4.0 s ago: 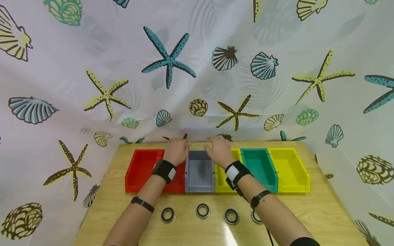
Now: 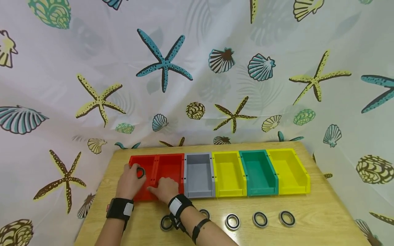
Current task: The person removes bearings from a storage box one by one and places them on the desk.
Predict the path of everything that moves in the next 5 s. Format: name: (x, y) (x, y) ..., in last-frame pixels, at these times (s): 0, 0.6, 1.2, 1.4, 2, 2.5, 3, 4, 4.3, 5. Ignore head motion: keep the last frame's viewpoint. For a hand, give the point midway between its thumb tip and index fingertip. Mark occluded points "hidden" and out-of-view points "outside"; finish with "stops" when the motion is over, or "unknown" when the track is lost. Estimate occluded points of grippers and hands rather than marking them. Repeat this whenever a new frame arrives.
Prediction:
black and silver ball bearing: (140, 172) (144, 175) (145, 178) stops
left hand: (145, 170) (149, 172) (150, 175) (150, 175) (149, 171) (149, 172) (145, 190) (138, 201) (143, 202) (163, 208)
right hand: (157, 188) (157, 188) (157, 188) (157, 188) (157, 188) (158, 188) (157, 188) (186, 176) (185, 183) (185, 186)

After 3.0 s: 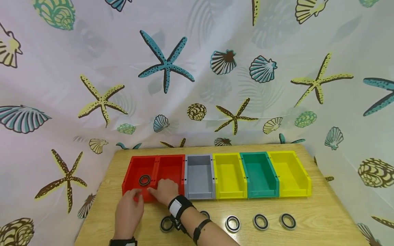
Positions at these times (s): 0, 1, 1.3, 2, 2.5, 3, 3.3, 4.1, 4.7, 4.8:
black and silver ball bearing: (167, 223) (167, 223) (167, 223) (167, 223) (168, 224) (168, 224) (168, 224) (168, 214) (167, 180) (169, 176)
left hand: (146, 191) (138, 201) (143, 203) (164, 209) (173, 214) (176, 219) (176, 219) (175, 209) (176, 177) (176, 173)
right hand: (158, 189) (186, 177) (185, 184) stops

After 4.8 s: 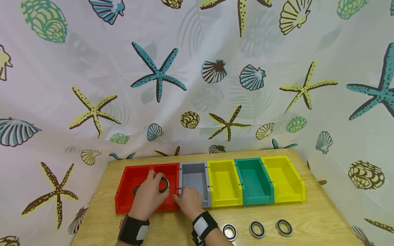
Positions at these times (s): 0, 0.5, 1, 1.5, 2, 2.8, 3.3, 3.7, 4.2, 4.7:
black and silver ball bearing: (163, 184) (167, 176) (169, 179) (170, 183) (169, 185) stops
left hand: (170, 181) (172, 173) (174, 175) (176, 179) (175, 182) (175, 183) (173, 175) (172, 181) (173, 200) (177, 213)

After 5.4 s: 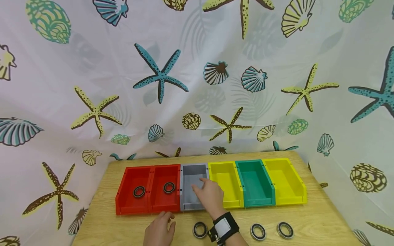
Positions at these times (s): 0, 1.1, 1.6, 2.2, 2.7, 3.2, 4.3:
black and silver ball bearing: (200, 230) (200, 230) (200, 230) (200, 230) (200, 230) (200, 231) (203, 195)
left hand: (178, 217) (182, 219) (193, 219) (205, 226) (204, 227) (204, 227) (208, 193)
right hand: (197, 179) (210, 191) stops

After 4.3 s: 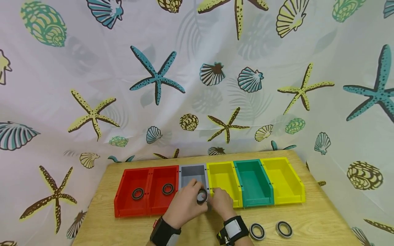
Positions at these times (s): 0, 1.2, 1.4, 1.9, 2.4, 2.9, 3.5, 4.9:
black and silver ball bearing: (201, 196) (201, 178) (200, 179) (198, 183) (200, 185) hidden hidden (196, 187)
left hand: (206, 194) (206, 176) (205, 178) (201, 182) (203, 183) (203, 180) (203, 182) (198, 190)

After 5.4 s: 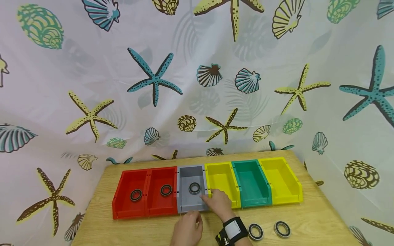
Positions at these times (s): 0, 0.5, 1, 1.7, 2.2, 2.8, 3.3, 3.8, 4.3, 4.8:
black and silver ball bearing: hidden (227, 235) (227, 235) (227, 235) (227, 235) (228, 235) (227, 236) (227, 234) (230, 215) (230, 182)
left hand: (202, 218) (201, 227) (201, 227) (201, 230) (205, 228) (227, 233) (229, 233) (229, 233) (231, 215) (233, 182)
right hand: (206, 190) (217, 181) (242, 171) (237, 186) (238, 187) (237, 187) (237, 187) (237, 187) (236, 188) (237, 191)

